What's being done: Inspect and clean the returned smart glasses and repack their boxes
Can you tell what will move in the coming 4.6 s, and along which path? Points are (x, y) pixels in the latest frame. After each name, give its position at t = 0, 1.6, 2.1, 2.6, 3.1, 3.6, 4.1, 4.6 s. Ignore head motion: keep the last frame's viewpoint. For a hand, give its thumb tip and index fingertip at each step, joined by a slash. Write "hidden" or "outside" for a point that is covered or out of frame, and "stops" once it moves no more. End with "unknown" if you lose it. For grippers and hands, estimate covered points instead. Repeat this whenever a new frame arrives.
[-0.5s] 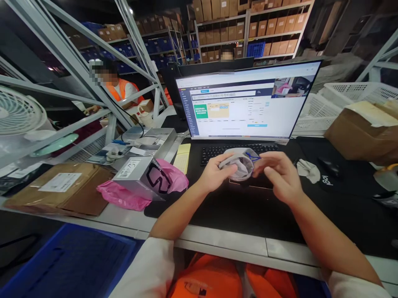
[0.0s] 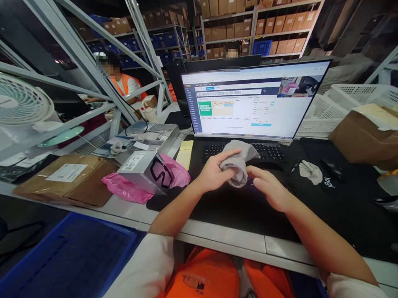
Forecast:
gray pouch with blue drawstring: (239, 162) (277, 212) (329, 194) (234, 189) (202, 200) (204, 198) (202, 205) (214, 193)
black zippered glasses case: (264, 171) (263, 172) (220, 171) (201, 207) (203, 207) (203, 208) (200, 215) (212, 198)
left hand: (234, 171)/(241, 150) (256, 180)/(251, 170) (214, 186)/(200, 187) (197, 210)/(197, 217) (199, 215)/(194, 188) (190, 206)/(188, 202) (196, 216)/(190, 219) (212, 208)/(214, 203)
right hand: (246, 180)/(238, 180) (302, 204)/(297, 203) (365, 202)/(359, 194) (260, 190)/(247, 178) (218, 202)/(209, 196) (223, 194)/(222, 197) (212, 215)/(213, 216) (231, 200)/(222, 187)

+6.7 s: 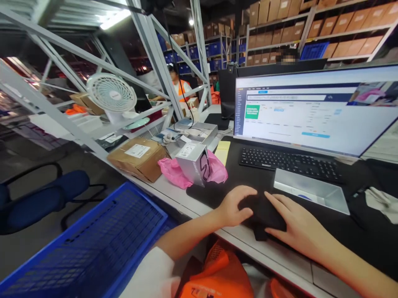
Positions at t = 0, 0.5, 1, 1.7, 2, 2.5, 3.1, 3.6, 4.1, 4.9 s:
black zippered glasses case: (261, 212) (276, 211) (275, 219) (271, 221) (266, 218) (281, 210) (282, 211) (319, 191) (317, 164) (301, 186)
silver inner box tray: (310, 191) (310, 191) (310, 191) (310, 191) (310, 191) (310, 191) (310, 191) (310, 191) (310, 191) (299, 194)
left hand: (259, 216)/(258, 193) (258, 208)/(261, 203) (276, 209)/(270, 216) (281, 209)/(271, 213) (264, 210)/(263, 205) (275, 228)/(276, 204) (274, 219)/(281, 213) (319, 228)/(300, 197) (289, 157)/(280, 144) (283, 169)/(290, 170)
right hand: (269, 224)/(263, 194) (285, 223)/(280, 194) (272, 224)/(264, 194) (265, 207)/(262, 205) (261, 199)/(263, 209) (291, 192)/(289, 201) (299, 200)/(303, 214) (355, 203)/(314, 217) (349, 174)/(355, 162) (309, 189)/(311, 178)

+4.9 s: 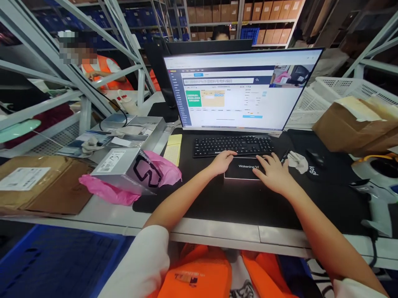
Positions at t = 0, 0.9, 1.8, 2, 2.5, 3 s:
black zippered glasses case: (246, 166) (260, 173) (250, 185) (255, 185) hidden hidden
silver inner box tray: (245, 175) (244, 177) (249, 191) (255, 189) (271, 190) hidden
silver box sleeve with glasses print: (126, 171) (119, 160) (208, 164) (208, 164) (237, 172) (215, 159)
left hand: (231, 155)/(237, 154) (85, 168)/(99, 162) (194, 163)/(187, 163) (195, 163)/(189, 163) (219, 172)/(207, 168) (220, 179)/(202, 155)
right hand: (252, 168)/(253, 157) (252, 188)/(259, 165) (261, 194)/(266, 171) (276, 201)/(278, 178) (274, 190)/(279, 172) (314, 149)/(320, 148)

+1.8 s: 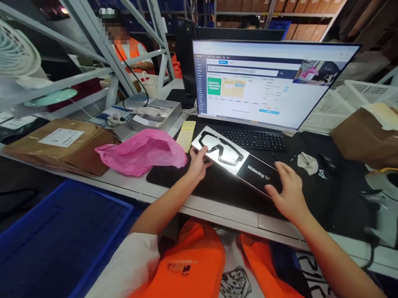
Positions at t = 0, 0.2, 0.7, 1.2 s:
silver inner box tray: (256, 177) (261, 179) (277, 179) hidden
silver box sleeve with glasses print: (220, 150) (219, 150) (246, 160) (227, 145)
left hand: (207, 146)/(200, 146) (208, 147)/(201, 147) (231, 157)/(218, 152) (229, 164)/(216, 139)
right hand: (267, 184)/(275, 163) (280, 193)/(285, 173) (281, 181)/(288, 166) (329, 151)/(335, 151)

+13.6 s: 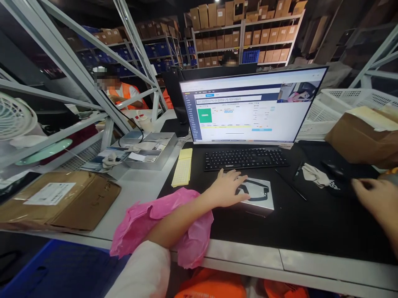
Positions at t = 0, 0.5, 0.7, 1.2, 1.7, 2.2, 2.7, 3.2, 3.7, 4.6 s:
black computer mouse: (334, 170) (330, 164) (329, 163) (328, 163) (329, 164) (330, 164) (332, 164) (330, 164) (332, 164) (334, 166)

